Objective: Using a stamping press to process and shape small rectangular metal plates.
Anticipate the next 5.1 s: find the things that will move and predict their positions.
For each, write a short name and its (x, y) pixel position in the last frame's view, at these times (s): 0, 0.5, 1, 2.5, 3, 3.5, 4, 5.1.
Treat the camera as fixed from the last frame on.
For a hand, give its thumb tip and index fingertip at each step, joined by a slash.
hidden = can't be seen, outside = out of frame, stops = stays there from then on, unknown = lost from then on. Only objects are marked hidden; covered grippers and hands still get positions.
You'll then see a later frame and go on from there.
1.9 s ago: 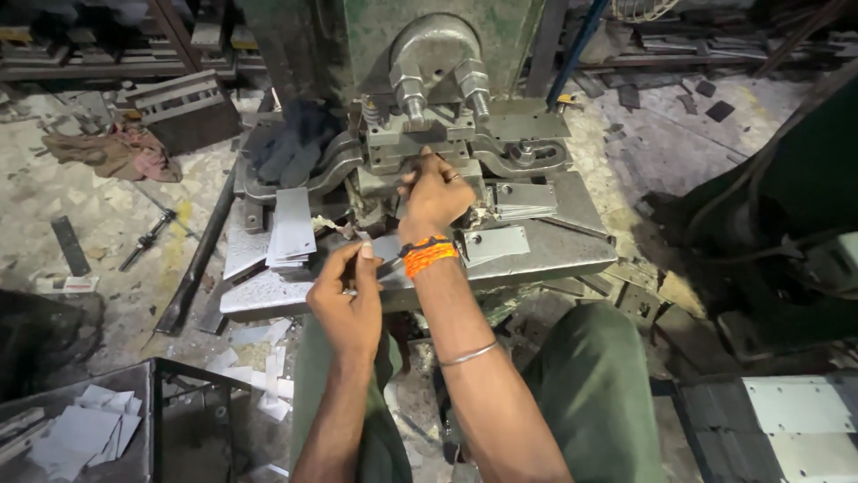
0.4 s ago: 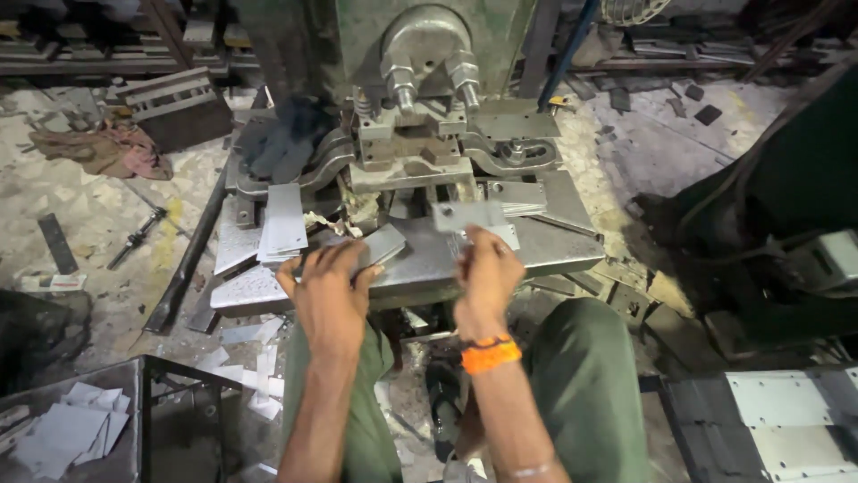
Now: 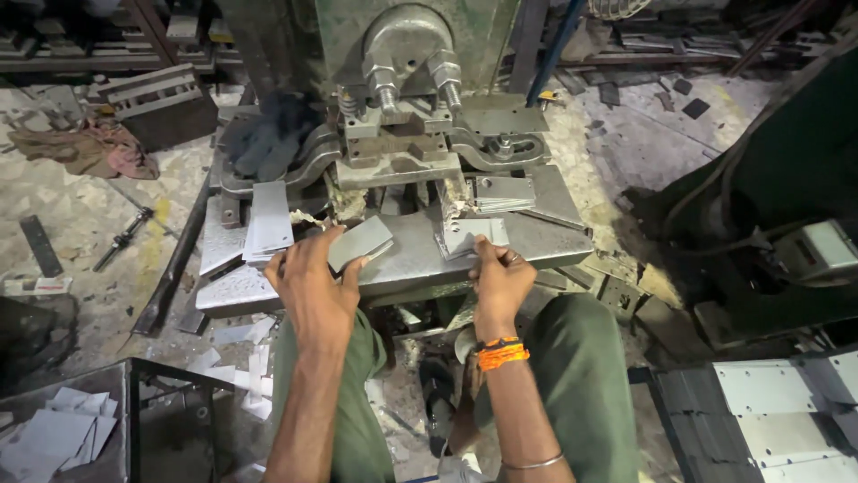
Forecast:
stack of unpunched metal plates: (357, 244) (337, 253) (359, 246) (362, 245) (363, 246) (362, 244) (351, 260) (360, 250)
small rectangular metal plate: hidden (375, 217) (401, 148) (400, 147) (397, 138) (475, 232) stops
small rectangular metal plate: hidden hidden hidden hidden hidden hidden (385, 236) (401, 142)
left hand: (363, 263)/(337, 229) (368, 253)/(326, 210) (361, 259)/(346, 231) (365, 262)/(338, 232) (360, 264)/(338, 230) (372, 258)/(343, 228) (385, 264)/(353, 223) (372, 254)/(331, 220)
right hand: (480, 240)/(480, 255) (393, 229)/(387, 233) (391, 150)/(389, 155) (397, 146)/(391, 153) (403, 148)/(407, 158) (477, 240)/(475, 251) (393, 248)/(388, 258) (402, 148)/(393, 164)

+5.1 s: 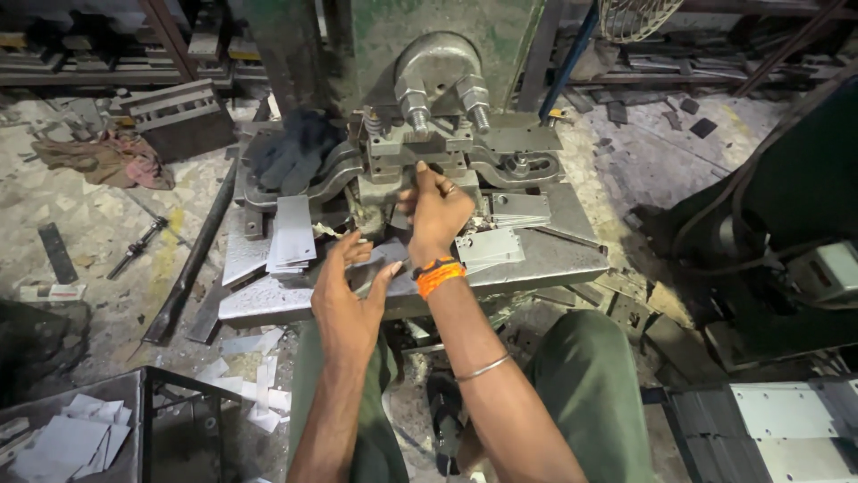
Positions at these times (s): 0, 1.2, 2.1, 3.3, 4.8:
stack of punched metal plates: (489, 250) (489, 250) (499, 251) (500, 265) (501, 247)
small rectangular metal plate: (422, 158) (425, 162) (496, 247) hidden hidden
left hand: (394, 267)/(356, 233) (384, 265)/(355, 236) (478, 291)/(465, 240) (482, 286)/(479, 248) (479, 271)/(478, 220)
right hand: (424, 164)/(414, 180) (423, 163)/(415, 170) (521, 246)/(535, 241) (515, 282)/(512, 252) (502, 261)/(513, 218)

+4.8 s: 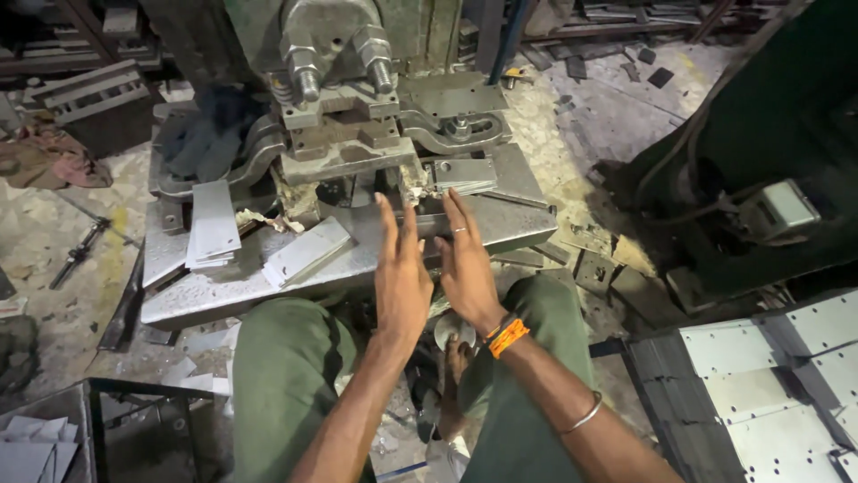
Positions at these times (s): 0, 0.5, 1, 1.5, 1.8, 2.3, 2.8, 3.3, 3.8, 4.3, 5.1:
stack of punched metal plates: (430, 228) (426, 230) (433, 224) (427, 227) (457, 248) (484, 231) (473, 174) (473, 185) (480, 215) (477, 239) (464, 210)
second stack of punched metal plates: (464, 174) (464, 174) (464, 174) (464, 174) (464, 174) (464, 174) (464, 174) (474, 189) (481, 217) hidden hidden
left hand: (415, 255)/(407, 200) (408, 239)/(398, 205) (404, 242)/(404, 216) (402, 242)/(405, 212) (413, 265)/(434, 242) (436, 266)/(455, 237) (445, 251)/(429, 220) (437, 253)/(426, 220) (435, 254)/(426, 225) (456, 262)/(455, 215) (456, 230)/(449, 194)
right hand: (440, 241)/(446, 195) (448, 236)/(441, 206) (446, 232)/(439, 210) (446, 235)/(438, 212) (462, 259)/(458, 234) (487, 270)/(469, 232) (484, 197)/(477, 159) (482, 208)/(474, 169) (486, 235)/(480, 196) (485, 259)/(472, 218) (473, 230)/(464, 195)

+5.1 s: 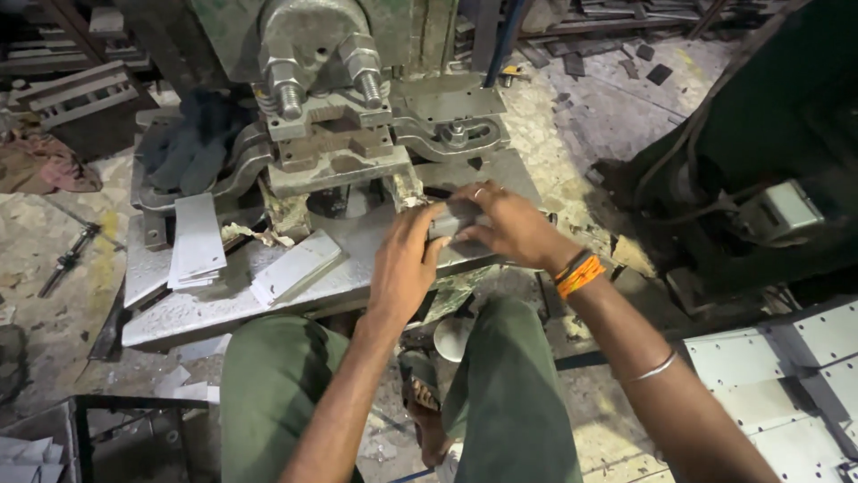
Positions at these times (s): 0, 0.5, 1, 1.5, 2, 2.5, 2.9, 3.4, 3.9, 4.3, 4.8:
stack of punched metal plates: (453, 221) (454, 229) (465, 224) (464, 225) (453, 241) (372, 287) (246, 343) (180, 326) (214, 324) (255, 311) (219, 234)
left hand: (446, 241)/(438, 205) (439, 242)/(441, 213) (442, 261)/(438, 208) (452, 256)/(440, 208) (431, 252)/(430, 208) (385, 286)/(357, 237) (257, 323)/(242, 288) (175, 305)/(191, 294) (224, 296)/(232, 289) (267, 285)/(276, 286) (209, 240)/(235, 237)
right hand: (464, 240)/(454, 204) (463, 246)/(455, 206) (460, 247)/(484, 179) (461, 252)/(487, 178) (467, 252)/(465, 221) (403, 287)/(398, 255) (283, 351)/(268, 315) (192, 341)/(183, 309) (238, 341)/(234, 309) (283, 352)/(277, 293) (322, 344)/(321, 300)

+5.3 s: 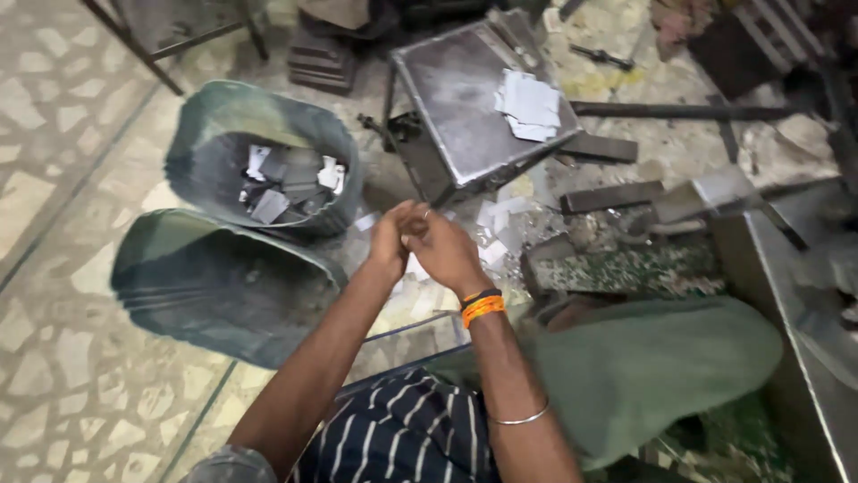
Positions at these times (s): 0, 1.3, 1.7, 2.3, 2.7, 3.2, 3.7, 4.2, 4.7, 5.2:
stack of unpunched metal plates: hidden (401, 160) (398, 157) (371, 165) (374, 160) (391, 168) (410, 160) (420, 146) stops
small rectangular metal plate: hidden hidden hidden hidden hidden (388, 185) (466, 155) (453, 86) (453, 86) (451, 79)
left hand: (402, 208)/(414, 204) (379, 188)/(352, 157) (382, 188)/(367, 164) (385, 174)/(385, 165) (353, 185)/(346, 173) (349, 186)/(342, 176) (383, 178)/(378, 168) (392, 180)/(380, 167) (398, 184)/(385, 170) (399, 184)/(386, 168)
right hand: (406, 239)/(415, 221) (466, 174)/(462, 159) (454, 190)/(448, 171) (403, 199)/(401, 180) (398, 210)/(397, 185) (411, 209)/(406, 183) (470, 171)/(470, 175) (449, 95)/(445, 99) (450, 93)/(446, 106) (447, 90)/(439, 105)

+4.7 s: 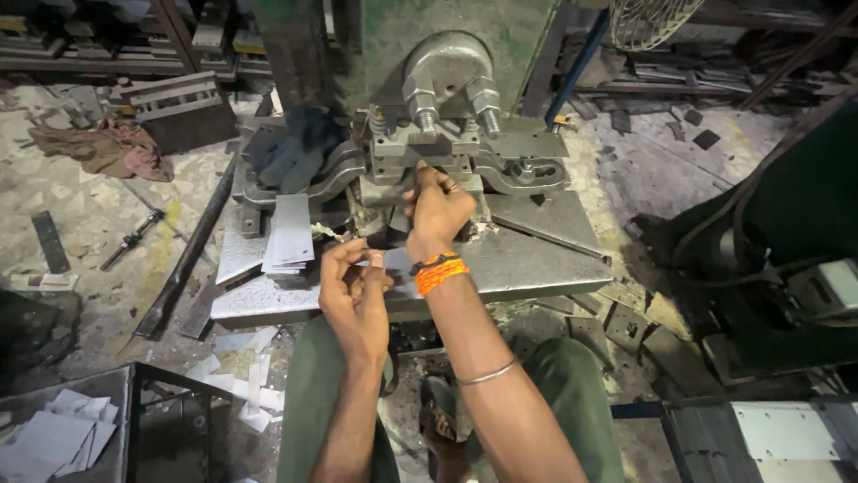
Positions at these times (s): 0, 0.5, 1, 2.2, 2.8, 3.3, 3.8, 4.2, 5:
small rectangular metal plate: (424, 161) (421, 158) (422, 157) (427, 164) (460, 263) (477, 270) stops
small rectangular metal plate: hidden hidden hidden hidden hidden hidden hidden (378, 268) (424, 180)
left hand: (376, 259)/(362, 245) (377, 259)/(364, 244) (379, 258)/(366, 245) (376, 256)/(365, 246) (386, 267)/(374, 240) (384, 283)/(372, 247) (379, 288)/(364, 240) (390, 289)/(366, 241) (380, 264)/(365, 248)
right hand: (423, 164)/(420, 176) (419, 164)/(412, 177) (420, 165)/(415, 176) (422, 165)/(418, 174) (469, 273)/(463, 277) (412, 271)/(418, 263) (401, 275)/(386, 234) (402, 272)/(398, 263) (426, 189)/(424, 194)

